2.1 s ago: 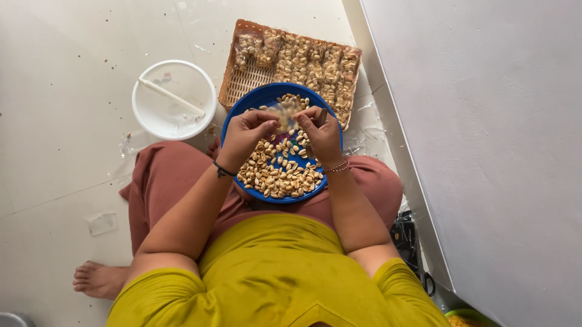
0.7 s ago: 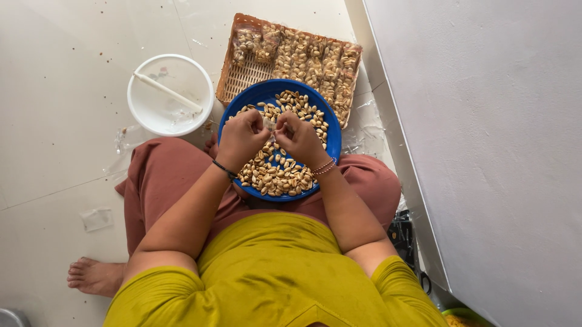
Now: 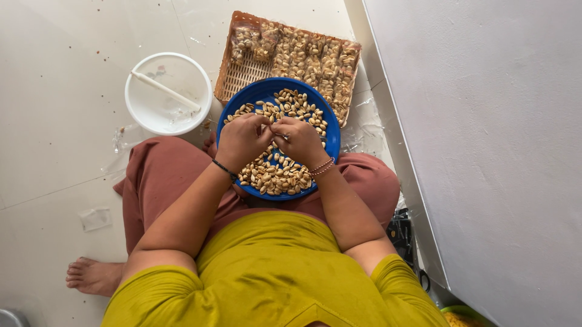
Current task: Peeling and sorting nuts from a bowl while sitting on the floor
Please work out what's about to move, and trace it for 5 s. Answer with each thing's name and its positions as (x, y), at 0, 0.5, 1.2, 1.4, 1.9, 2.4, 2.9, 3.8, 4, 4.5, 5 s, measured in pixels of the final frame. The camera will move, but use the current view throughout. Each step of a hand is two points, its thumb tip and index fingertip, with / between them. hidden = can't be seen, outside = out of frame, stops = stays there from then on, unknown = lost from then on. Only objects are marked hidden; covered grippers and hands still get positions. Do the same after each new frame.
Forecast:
metal spoon: hidden hidden hidden hidden (332, 120) (340, 152) (318, 154) (325, 128) (319, 122) (290, 122) (274, 133)
small clear plastic bag: (269, 131) (274, 127) (270, 132) (269, 130) (258, 125) (249, 126) (253, 125) (258, 122) (261, 126) (270, 129) (270, 131)
left hand: (267, 127)/(269, 126) (279, 139)/(280, 108) (275, 131)/(276, 122) (274, 130)/(273, 121) (266, 130)/(259, 116) (259, 129)/(250, 117) (264, 131)/(254, 117) (267, 131)/(256, 115) (272, 135)/(262, 118) (278, 137)/(268, 121) (278, 140)/(273, 125)
right hand: (273, 131)/(268, 133) (280, 126)/(272, 126) (273, 130)/(270, 125) (274, 129)/(271, 126) (337, 109)/(310, 105) (345, 130)/(334, 144) (323, 139)/(315, 153) (355, 113)/(330, 122) (347, 107)/(322, 117) (287, 108)/(283, 120) (259, 125)/(272, 135)

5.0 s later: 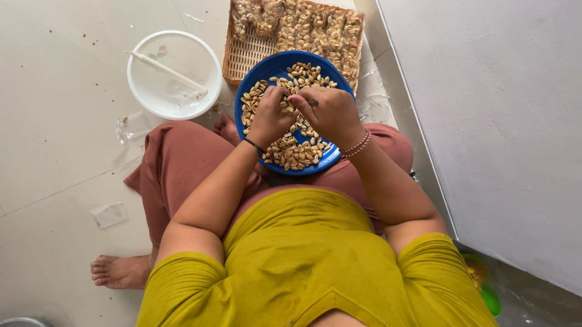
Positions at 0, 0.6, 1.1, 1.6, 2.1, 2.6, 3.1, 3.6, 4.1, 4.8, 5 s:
metal spoon: (305, 102) (327, 88) (313, 111) (331, 90) (346, 99) (320, 96) (329, 97) (323, 97) (323, 98) (335, 98) (344, 108)
small clear plastic bag: (286, 104) (277, 101) (272, 97) (282, 101) (277, 98) (289, 95) (302, 101) (301, 104) (300, 104) (299, 104) (291, 95)
left hand: (293, 114)/(289, 97) (285, 108)/(278, 93) (281, 103)/(271, 90) (289, 110)/(282, 94) (285, 103)/(279, 90) (288, 100)/(290, 84) (306, 103)/(306, 92) (306, 108)/(297, 97) (301, 109)/(302, 103) (297, 102)/(294, 95) (300, 104)/(293, 88)
right hand: (292, 93)/(300, 105) (341, 78)/(327, 86) (319, 95)/(310, 106) (345, 76)/(331, 84) (359, 84)/(346, 95) (296, 107)/(299, 90) (308, 100)/(307, 96) (303, 108)/(305, 100) (304, 106)/(304, 99) (311, 100)/(310, 92) (327, 147)/(329, 140)

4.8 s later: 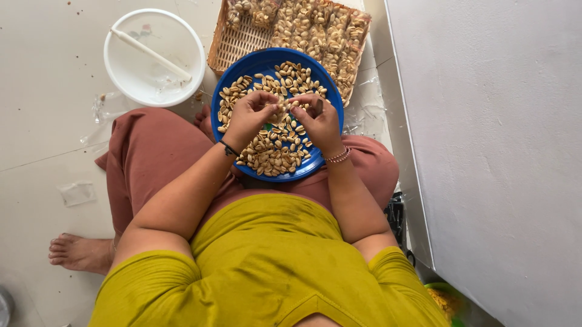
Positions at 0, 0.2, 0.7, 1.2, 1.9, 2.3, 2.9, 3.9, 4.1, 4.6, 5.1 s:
metal spoon: (317, 108) (320, 122) (334, 185) (316, 104) (304, 108) (337, 93) (333, 90) (327, 90) (327, 91) (329, 96) (330, 102)
small clear plastic bag: (280, 109) (272, 98) (272, 98) (279, 103) (277, 106) (253, 32) (262, 26) stops
left hand: (279, 106)/(278, 97) (280, 109)/(275, 91) (282, 109)/(274, 90) (277, 100)/(277, 86) (279, 100)/(279, 96) (254, 29)/(253, 29) (261, 24)/(264, 25) (257, 31)/(254, 14) (256, 30)/(254, 14) (238, 17)/(236, 10) (157, 70)/(153, 61)
right hand: (291, 107)/(291, 99) (288, 166)/(290, 158) (313, 206)/(316, 225) (290, 95)/(285, 92) (280, 101)/(279, 98) (315, 83)/(312, 81) (310, 82)/(303, 84) (301, 87)/(299, 86) (302, 88)/(299, 86) (321, 80)/(305, 87) (357, 71)/(328, 76)

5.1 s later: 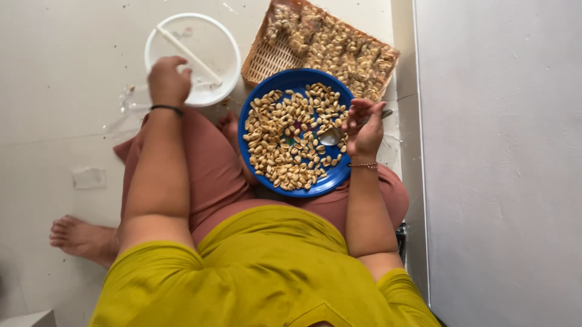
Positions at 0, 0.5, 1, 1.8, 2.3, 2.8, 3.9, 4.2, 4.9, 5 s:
metal spoon: (353, 127) (349, 129) (349, 129) (344, 128) (334, 130) (316, 137) (314, 145) (314, 145) (311, 141) (309, 141)
small clear plastic bag: hidden hidden (207, 79) (305, 115) (305, 118) (296, 138) (299, 130) (290, 141) (295, 136) (295, 136)
left hand: (188, 70)/(186, 61) (213, 87)/(208, 89) (198, 74)/(204, 73) (298, 117)/(302, 112) (314, 124)/(300, 124) (294, 127)/(287, 129) (302, 146)/(303, 116) (295, 165)/(313, 134) (297, 134)/(304, 124) (297, 136)/(302, 125)
right hand: (383, 102)/(354, 102) (382, 104)/(353, 103) (377, 103)/(350, 103) (318, 119)/(315, 111) (311, 123)/(314, 133) (304, 131)/(304, 126) (305, 136)/(303, 138) (299, 134)/(295, 135) (300, 132)/(300, 130) (299, 134)/(299, 129)

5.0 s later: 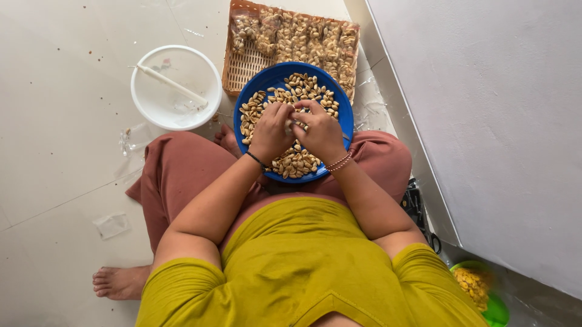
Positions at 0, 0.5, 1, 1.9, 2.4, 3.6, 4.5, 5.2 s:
metal spoon: (303, 126) (321, 105) (338, 84) (332, 166) (347, 112) (332, 105) (298, 115) (348, 113)
small clear plastic bag: (289, 126) (281, 113) (256, 100) (258, 103) (258, 104) (277, 113) (285, 115) (278, 113)
left hand: (290, 127)/(292, 114) (292, 117)/(281, 110) (269, 98)/(255, 95) (268, 104)/(256, 103) (270, 105)/(258, 102) (284, 116)/(276, 108) (295, 115)/(284, 110) (288, 115)/(276, 106)
right hand: (292, 123)/(291, 118) (339, 94)/(318, 96) (341, 79)/(336, 80) (333, 171)/(327, 168) (355, 108)/(344, 111) (357, 88)/(332, 98) (291, 111)/(292, 112) (353, 97)/(348, 112)

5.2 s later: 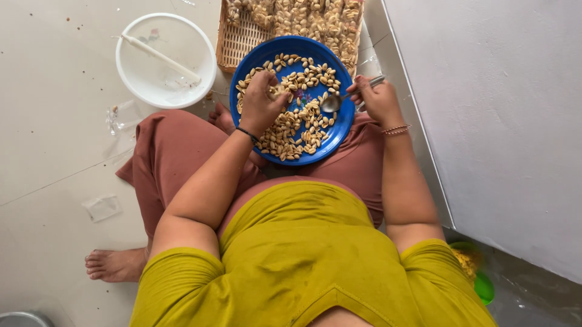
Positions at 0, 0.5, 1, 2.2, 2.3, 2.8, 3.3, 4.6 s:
metal spoon: (351, 93) (321, 100) (332, 79) (345, 75) (344, 78) (322, 97) (331, 85) (330, 78)
small clear plastic bag: (277, 91) (273, 89) (279, 93) (276, 91) (273, 88) (272, 90) (279, 94) (295, 87)
left hand: (288, 94)/(275, 84) (286, 92)/(272, 82) (288, 95)/(278, 85) (285, 96)/(276, 83) (283, 93)/(272, 81) (284, 91)/(273, 80) (289, 97)/(279, 85) (298, 88)/(295, 76)
right hand: (357, 76)/(350, 91) (329, 83)/(315, 97) (352, 60)/(331, 74) (359, 65)/(342, 71) (354, 69)/(341, 75) (334, 81)/(319, 92) (353, 68)/(331, 79) (305, 89)/(305, 75)

